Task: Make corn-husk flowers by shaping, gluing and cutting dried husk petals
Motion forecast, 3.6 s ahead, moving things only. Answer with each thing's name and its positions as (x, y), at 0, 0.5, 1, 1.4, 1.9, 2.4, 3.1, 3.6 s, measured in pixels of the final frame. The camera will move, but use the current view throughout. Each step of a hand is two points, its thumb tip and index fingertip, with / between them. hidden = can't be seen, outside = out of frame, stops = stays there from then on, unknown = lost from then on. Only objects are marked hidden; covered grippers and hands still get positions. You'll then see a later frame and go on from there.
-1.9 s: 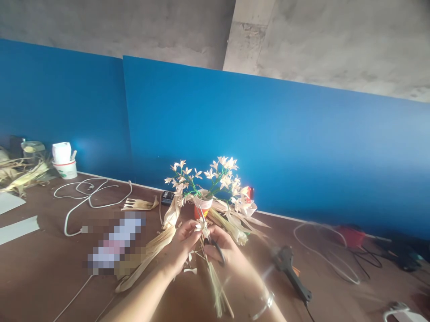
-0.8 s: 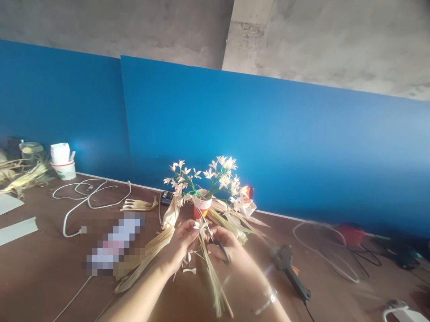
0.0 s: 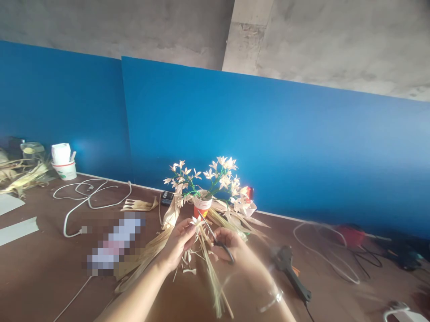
right hand: (208, 250)/(213, 242) (221, 258)/(219, 248) (221, 259)/(219, 250) stops

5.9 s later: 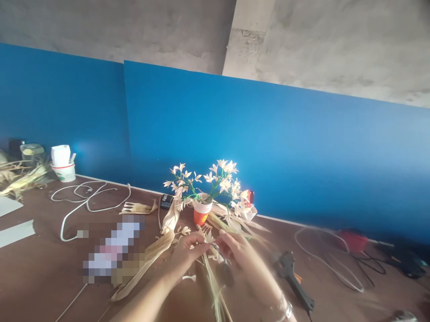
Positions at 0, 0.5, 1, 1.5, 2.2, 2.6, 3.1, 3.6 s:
small corn-husk flower: (208, 239) (206, 245) (197, 245) (206, 243) (207, 244) (207, 246) (209, 251) (210, 252)
left hand: (210, 242)/(208, 250) (214, 250)/(210, 254) (196, 232)/(197, 246) (197, 236)/(195, 224) (203, 247)/(208, 250) (206, 250)/(210, 260) (214, 253)/(214, 265) (213, 250)/(211, 261)
right hand: (219, 234)/(217, 249) (209, 239)/(213, 251) (204, 269)/(197, 253) (210, 244)/(211, 251) (210, 244)/(213, 253) (207, 248)/(209, 246) (210, 247)/(213, 252) (213, 247)/(216, 254)

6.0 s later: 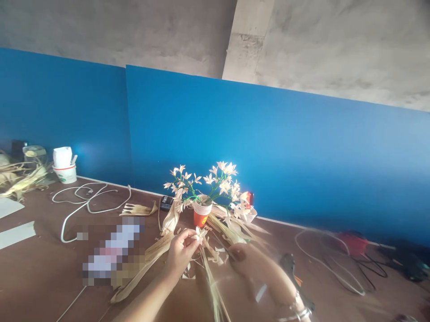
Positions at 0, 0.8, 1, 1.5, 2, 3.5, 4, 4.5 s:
black-handled scissors: (230, 254) (218, 251) (219, 252) (218, 252) (219, 254) (207, 257) stops
right hand: (232, 269)/(228, 263) (214, 255)/(215, 265) (213, 255)/(218, 266) (215, 256)/(219, 264) (214, 261)/(218, 263) (194, 258)/(197, 248) (195, 258)/(199, 250) (199, 261)/(202, 255)

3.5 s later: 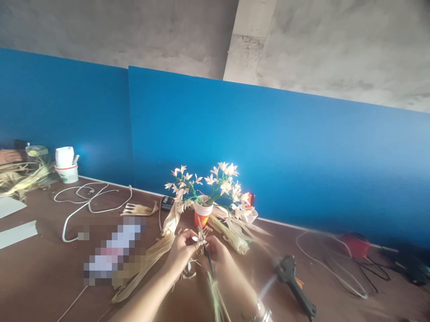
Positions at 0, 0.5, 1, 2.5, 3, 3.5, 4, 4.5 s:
small corn-husk flower: (200, 240) (200, 239) (200, 238) (203, 240) (205, 241) (208, 243) (209, 249) (210, 252)
black-handled scissors: (208, 258) (208, 257) (210, 256) (227, 253) (225, 262) (225, 262) (225, 262) hidden
left hand: (205, 241)/(199, 243) (205, 241)/(198, 244) (206, 242)/(198, 245) (207, 243)/(201, 247) (207, 243)/(208, 249) (210, 248)/(207, 250) (209, 250)/(210, 251) (213, 251)/(211, 258)
right hand: (195, 258)/(198, 248) (196, 259)/(200, 251) (200, 262)/(203, 255) (226, 262)/(227, 256) unknown

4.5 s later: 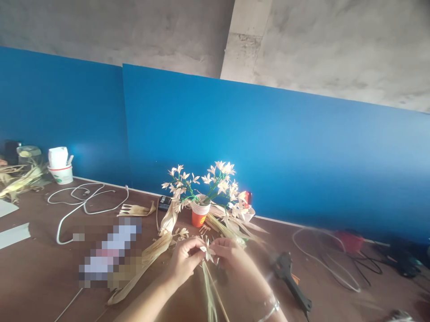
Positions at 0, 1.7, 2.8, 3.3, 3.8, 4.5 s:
small corn-husk flower: (208, 251) (189, 225) (199, 237) (187, 222) (182, 220) (179, 217)
black-handled scissors: hidden (226, 255) (214, 258) (219, 255) (222, 253) hidden
left hand: (210, 250)/(208, 257) (194, 229)/(191, 233) (203, 239)/(198, 244) (189, 227)/(187, 228) (183, 223)/(181, 226) (182, 222)/(179, 226)
right hand: (209, 248)/(212, 254) (237, 264)/(227, 255) (232, 271)/(221, 277) unknown

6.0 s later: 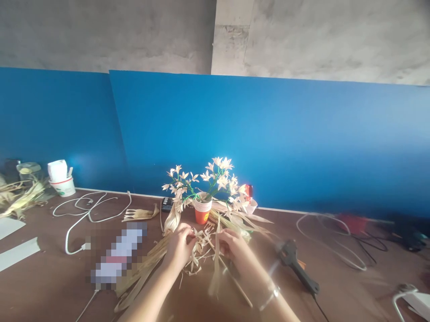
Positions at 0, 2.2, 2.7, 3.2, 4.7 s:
left hand: (193, 237)/(195, 238) (210, 242)/(209, 249) (213, 244)/(207, 249) unknown

